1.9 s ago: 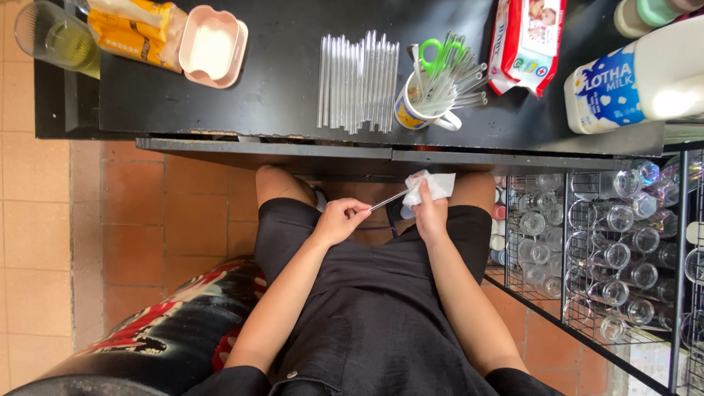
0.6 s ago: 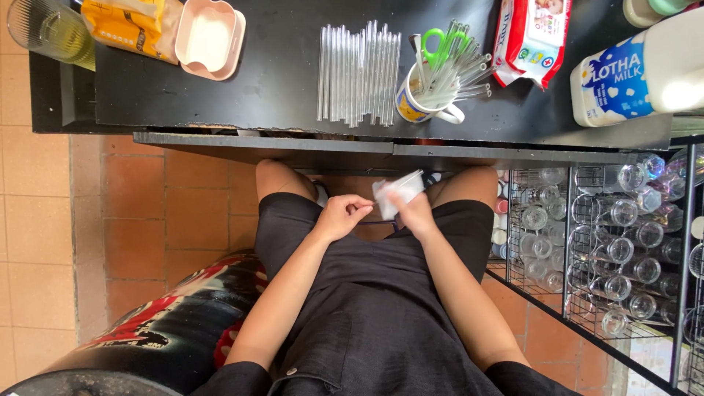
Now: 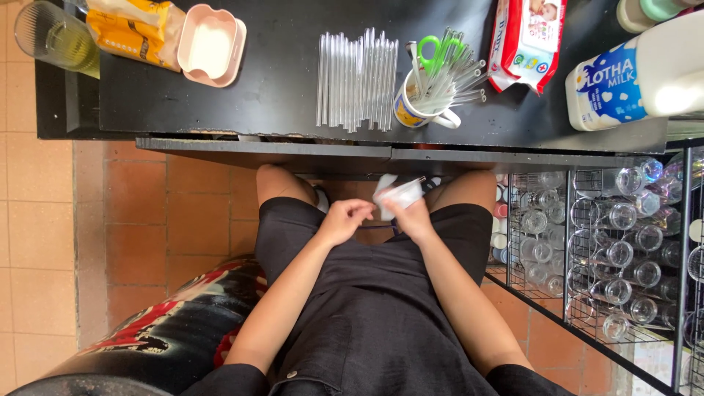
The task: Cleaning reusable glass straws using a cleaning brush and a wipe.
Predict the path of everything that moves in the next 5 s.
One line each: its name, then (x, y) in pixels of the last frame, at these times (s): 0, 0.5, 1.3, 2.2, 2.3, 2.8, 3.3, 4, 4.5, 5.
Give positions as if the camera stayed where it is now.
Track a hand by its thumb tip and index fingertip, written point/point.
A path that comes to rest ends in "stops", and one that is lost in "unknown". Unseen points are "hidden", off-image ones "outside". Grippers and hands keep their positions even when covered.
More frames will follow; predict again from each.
white wet wipe: (398, 196) (429, 186) (420, 190) (421, 192) (420, 191) (417, 194) (411, 199) (400, 206) (431, 190) (418, 193)
clear glass straw: (397, 192) (387, 194) (308, 73) (322, 81) stops
clear glass straw: hidden hidden hidden hidden (466, 99) (427, 168) (407, 203) (402, 201) stops
left hand: (368, 208)/(372, 205) (359, 212)/(361, 207) (302, 114)/(295, 104) (484, 97)/(477, 78) (477, 84)/(474, 74) (383, 171)/(380, 168) (382, 212)/(379, 208) stops
right hand: (391, 197)/(390, 188) (427, 180)/(421, 171) (415, 186)/(409, 174) (419, 186)/(409, 174) (418, 187)/(408, 175) (417, 187)/(407, 176) (413, 197)/(399, 186) (393, 202)/(386, 194) (431, 181)/(424, 175) (405, 193)/(399, 184)

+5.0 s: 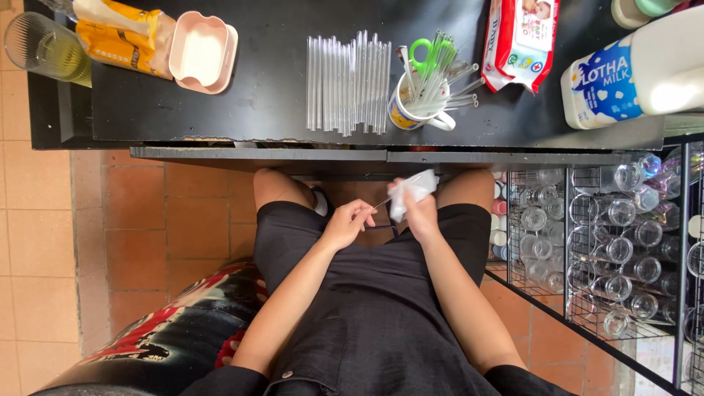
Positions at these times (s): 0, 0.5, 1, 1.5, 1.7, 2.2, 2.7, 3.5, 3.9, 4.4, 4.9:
white wet wipe: (411, 191) (400, 196) (424, 189) (406, 194) (426, 189) (397, 201) (402, 197) (399, 195) (427, 187) (399, 195) (429, 187)
right hand: (398, 192)/(392, 182) (396, 194)/(390, 185) (420, 179)/(415, 172) (391, 195)/(386, 189) (423, 178)/(418, 171) (381, 203)/(377, 195) (396, 193)/(391, 184) (394, 192)/(389, 184) (421, 178)/(416, 168) (395, 192)/(387, 184) (426, 178)/(420, 171)

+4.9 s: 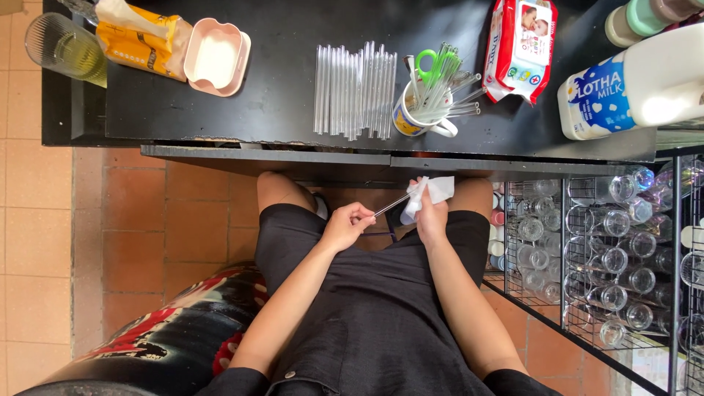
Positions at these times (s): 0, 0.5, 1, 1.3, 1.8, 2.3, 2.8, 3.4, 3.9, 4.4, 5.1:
white wet wipe: (428, 195) (411, 197) (398, 205) (414, 197) (398, 205) (430, 196) (417, 197) (419, 197) (417, 199) (411, 199) (418, 198)
clear glass straw: (395, 204) (394, 201) (396, 200) (394, 202) (395, 200) (395, 201) (286, 101) (312, 89) stops
clear glass straw: hidden hidden hidden hidden hidden hidden hidden hidden (462, 105) (427, 152) (400, 207)
left hand: (372, 218)/(372, 216) (371, 216)/(372, 213) (372, 217)/(372, 215) (372, 218)/(374, 216) (372, 219)/(372, 218) (364, 216)/(366, 215) (275, 138)/(272, 138) (352, 124)/(341, 107) (471, 109)/(470, 100) (377, 162)/(367, 154) (376, 219)/(375, 222)
right hand: (425, 185)/(419, 179) (398, 197)/(392, 188) (391, 203)/(386, 196) (403, 195)/(397, 186) (390, 201)/(386, 195) (429, 184)/(423, 177) (414, 188)/(407, 181) (418, 189)/(410, 181) (418, 190)/(408, 181) (414, 190)/(403, 182) (420, 191)/(405, 186)

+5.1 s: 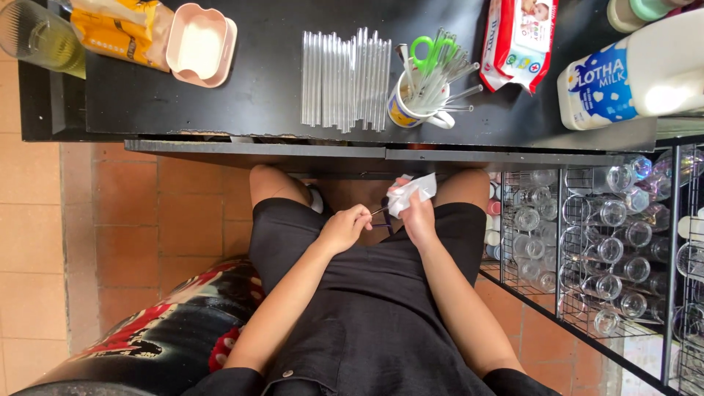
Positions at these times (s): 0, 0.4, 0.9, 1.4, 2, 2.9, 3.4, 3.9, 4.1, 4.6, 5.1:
white wet wipe: (410, 194) (390, 200) (403, 196) (414, 193) (415, 190) (383, 205) (415, 191) (399, 194) (415, 192) (415, 193) (395, 195)
left hand: (367, 216)/(366, 219) (359, 205)/(360, 215) (357, 201)/(358, 216) (365, 211)/(367, 211) (365, 212)/(366, 211) (367, 215)/(365, 210) stops
right hand: (413, 187)/(397, 181) (397, 191)/(381, 189) (408, 187)/(396, 182) (420, 181)/(412, 175) (416, 180)/(410, 173) (383, 199)/(377, 192) (418, 182)/(413, 174) (390, 193)/(384, 184) (416, 184)/(411, 175) (413, 183)/(406, 175) (385, 196)/(379, 187)

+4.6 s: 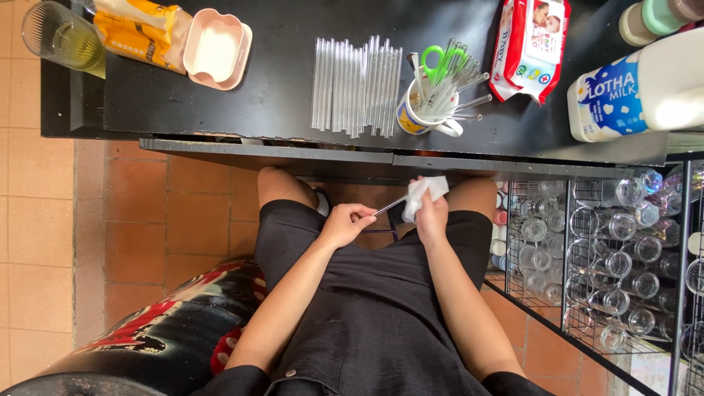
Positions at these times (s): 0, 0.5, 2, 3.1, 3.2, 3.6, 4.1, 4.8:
white wet wipe: (425, 195) (404, 196) (411, 193) (424, 195) (420, 196) (396, 203) (428, 192) (419, 194)
right hand: (423, 185)/(416, 176) (394, 197)/(388, 189) (403, 190)/(399, 180) (430, 183)/(425, 175) (423, 185)/(417, 177) (387, 203)/(382, 193) (429, 183)/(424, 175) (421, 186)/(415, 175)

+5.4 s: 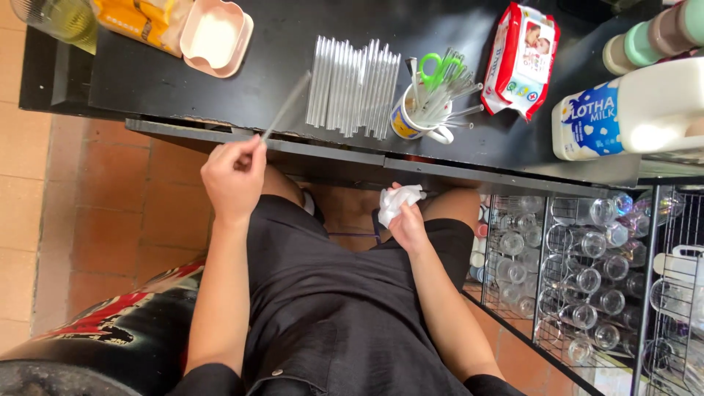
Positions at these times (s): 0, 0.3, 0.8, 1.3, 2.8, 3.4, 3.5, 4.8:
white wet wipe: (399, 202) (399, 204) (395, 203) (396, 201) (379, 209) (378, 216) (396, 207) (388, 207)
clear glass straw: (286, 106) (295, 79) (307, 79) stops
clear glass straw: hidden hidden hidden (462, 115) (379, 202) (386, 205) stops
left hand: (261, 143)/(256, 139) (284, 118)/(275, 111) (414, 146)/(413, 125) (453, 126)/(459, 111) (361, 225)/(364, 216) stops
right hand: (403, 194)/(395, 185) (402, 195)/(394, 186) (400, 193)/(392, 184) (400, 193)/(390, 184) (380, 201)/(373, 194) (376, 205)/(368, 204) (392, 198)/(383, 195) (385, 198)/(373, 194)

